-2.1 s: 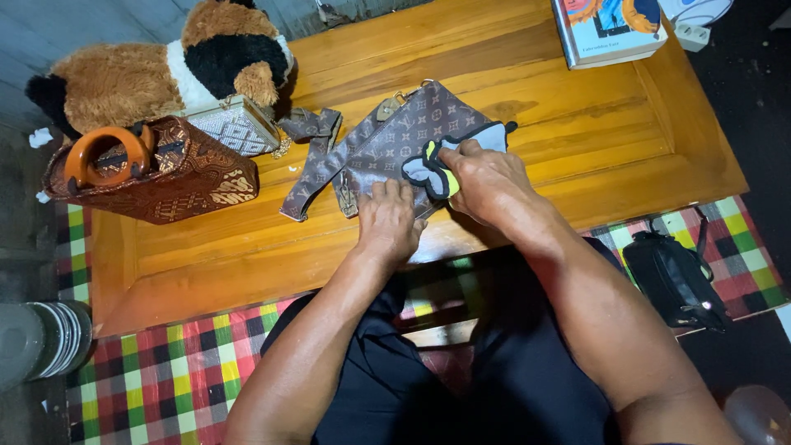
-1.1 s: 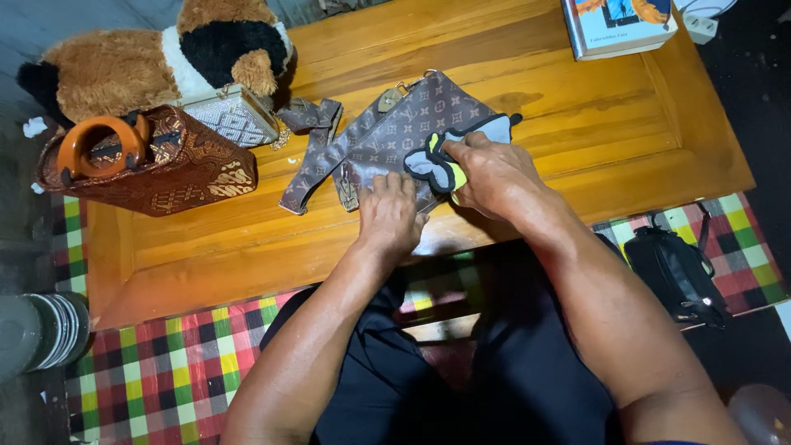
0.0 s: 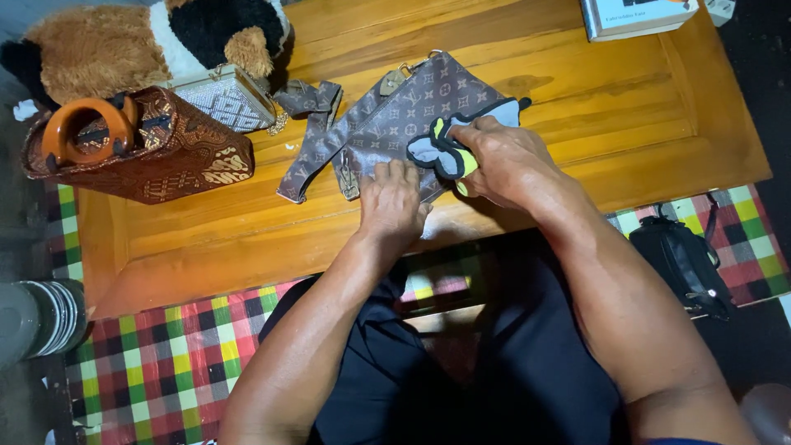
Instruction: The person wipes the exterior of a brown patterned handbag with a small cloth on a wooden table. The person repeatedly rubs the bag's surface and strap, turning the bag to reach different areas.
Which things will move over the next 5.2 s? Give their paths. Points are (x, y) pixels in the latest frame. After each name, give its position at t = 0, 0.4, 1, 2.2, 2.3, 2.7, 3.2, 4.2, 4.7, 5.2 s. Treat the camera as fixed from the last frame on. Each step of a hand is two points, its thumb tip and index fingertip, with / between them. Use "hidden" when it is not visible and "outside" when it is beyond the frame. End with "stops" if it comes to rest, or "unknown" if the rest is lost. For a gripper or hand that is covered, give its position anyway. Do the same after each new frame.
grey and yellow cloth: (452, 143) (453, 142) (452, 143) (451, 149) (445, 159) (465, 133) (475, 125) (448, 155) (449, 150) (454, 144)
right hand: (466, 185)/(451, 134) (468, 185)/(452, 132) (462, 181)/(450, 135) (455, 181)/(441, 142) (449, 195)/(432, 155) (474, 171)/(462, 132) (480, 165)/(472, 120) (456, 187)/(434, 153) (455, 182)/(440, 149) (465, 188)/(448, 138)

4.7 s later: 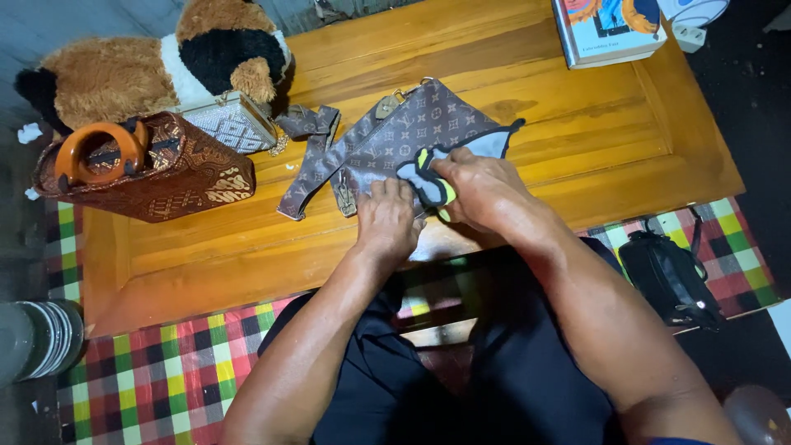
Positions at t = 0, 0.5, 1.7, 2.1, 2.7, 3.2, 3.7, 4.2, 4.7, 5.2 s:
right hand: (447, 200)/(432, 169) (457, 205)/(439, 159) (459, 208)/(440, 160) (459, 205)/(441, 161) (452, 204)/(442, 160) (454, 200)/(440, 161) (457, 203)/(441, 160) (456, 200)/(442, 160) (460, 205)/(441, 174) (464, 207)/(438, 161)

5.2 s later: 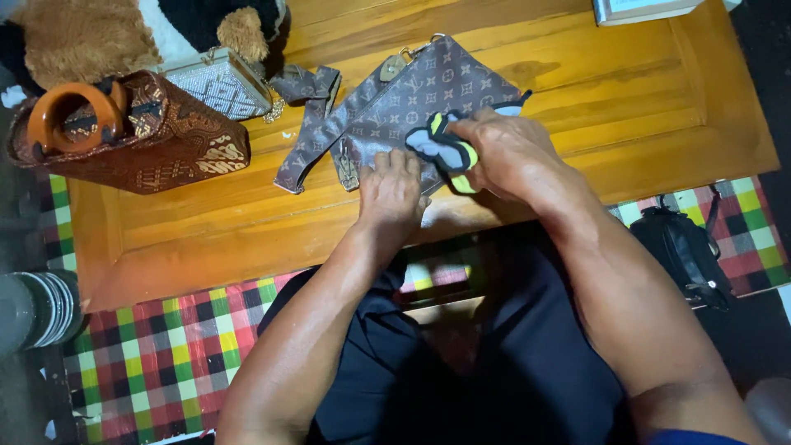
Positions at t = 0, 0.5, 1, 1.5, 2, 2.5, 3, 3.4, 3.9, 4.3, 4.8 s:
grey and yellow cloth: (452, 141) (445, 150) (446, 150) (445, 154) (474, 112) (457, 132) (481, 99) (484, 99) (451, 137) (472, 112) (497, 93)
left hand: (424, 201)/(408, 160) (424, 199)/(408, 161) (423, 197)/(409, 165) (421, 195)/(408, 168) (425, 201)/(408, 158) (424, 201)/(407, 159) (417, 201)/(408, 160) (418, 199)/(410, 159) (415, 199)/(408, 156) (427, 198)/(409, 159) (394, 193)/(402, 158)
right hand: (474, 182)/(447, 131) (460, 181)/(434, 143) (461, 187)/(434, 150) (458, 190)/(433, 157) (481, 154)/(476, 105) (473, 170)/(452, 129) (485, 136)/(492, 89) (492, 143)/(494, 92) (453, 165)/(445, 134) (481, 150)/(474, 104) (500, 131)/(508, 81)

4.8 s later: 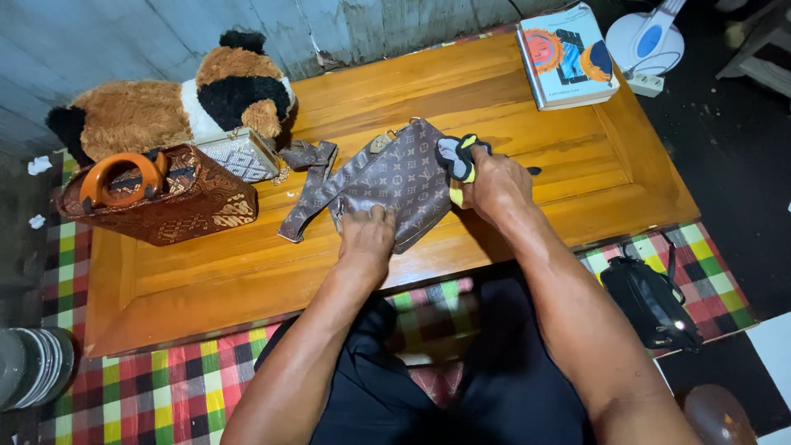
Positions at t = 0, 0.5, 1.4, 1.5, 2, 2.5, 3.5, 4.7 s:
brown monogram handbag with strap: (398, 180) (397, 172) (424, 167) (422, 167) (424, 164) (429, 151) (424, 154) (426, 146)
grey and yellow cloth: (461, 161) (432, 175) (465, 159) (465, 162) (464, 184) (443, 209) (465, 158) (431, 206)
left hand: (381, 243)/(388, 215) (408, 247)/(404, 223) (397, 214)/(380, 207) (394, 222)/(381, 210) (422, 222)/(392, 186) (423, 226)/(413, 194) (435, 228)/(417, 194) (423, 224)/(403, 186)
right hand: (465, 189)/(469, 152) (435, 198)/(436, 166) (476, 190)/(471, 148) (477, 191)/(473, 153) (473, 204)/(480, 180) (447, 222)/(450, 212) (477, 188)/(477, 154) (454, 210)/(429, 198)

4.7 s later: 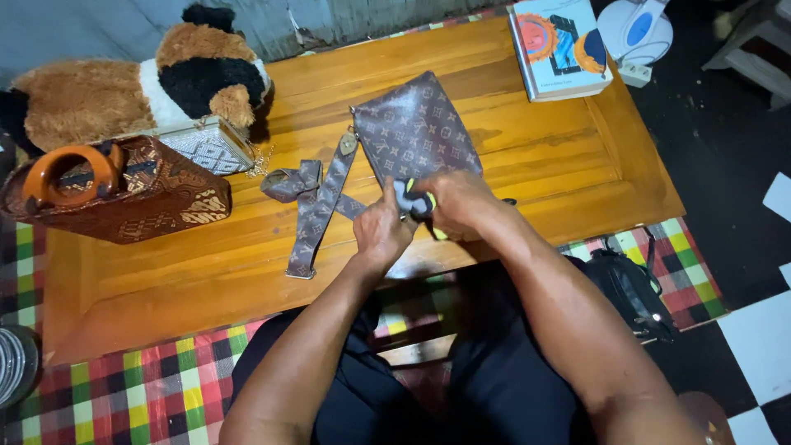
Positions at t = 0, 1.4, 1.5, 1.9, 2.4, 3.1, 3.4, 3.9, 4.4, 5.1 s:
brown monogram handbag with strap: (414, 138) (411, 137) (421, 136) (411, 142) (418, 135) (419, 137) (410, 110) (411, 123) (408, 128) (422, 130)
grey and yellow cloth: (419, 203) (462, 145) (442, 245) (486, 104) (435, 182) (418, 184) (426, 172) (420, 151) (427, 139) (428, 164)
left hand: (410, 221)/(389, 180) (417, 220)/(400, 184) (411, 226)/(401, 183) (419, 222)/(401, 184) (408, 223)/(402, 220) (410, 220)/(402, 216) (412, 226)/(403, 210) (422, 223)/(407, 186) (423, 222)/(409, 185) (426, 224)/(412, 201)
right hand: (442, 208)/(416, 194) (438, 198)/(443, 185) (432, 240)/(427, 231) (513, 119)/(537, 73) (435, 221)/(426, 195) (433, 220)/(421, 177) (426, 168)/(420, 145) (436, 167)/(428, 148) (440, 161)/(434, 138) (446, 190)/(431, 180)

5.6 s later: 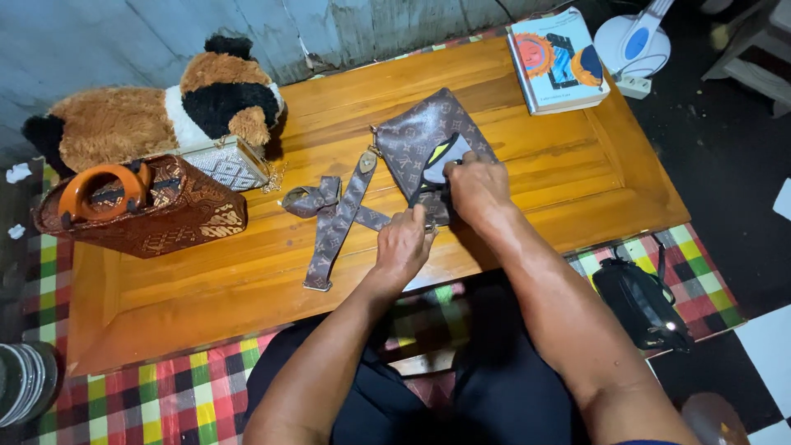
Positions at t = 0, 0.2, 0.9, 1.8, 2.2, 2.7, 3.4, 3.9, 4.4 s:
grey and yellow cloth: (444, 163) (425, 183) (432, 185) (452, 170) (436, 179) (444, 176) (451, 160) (425, 189) (442, 178)
right hand: (461, 184)/(450, 176) (445, 206)/(427, 199) (451, 210)/(439, 203) (466, 186)/(464, 181) (448, 206)/(441, 191) (457, 191)/(458, 179) (478, 166)/(470, 155) (448, 210)/(434, 196) (460, 210)/(452, 191)

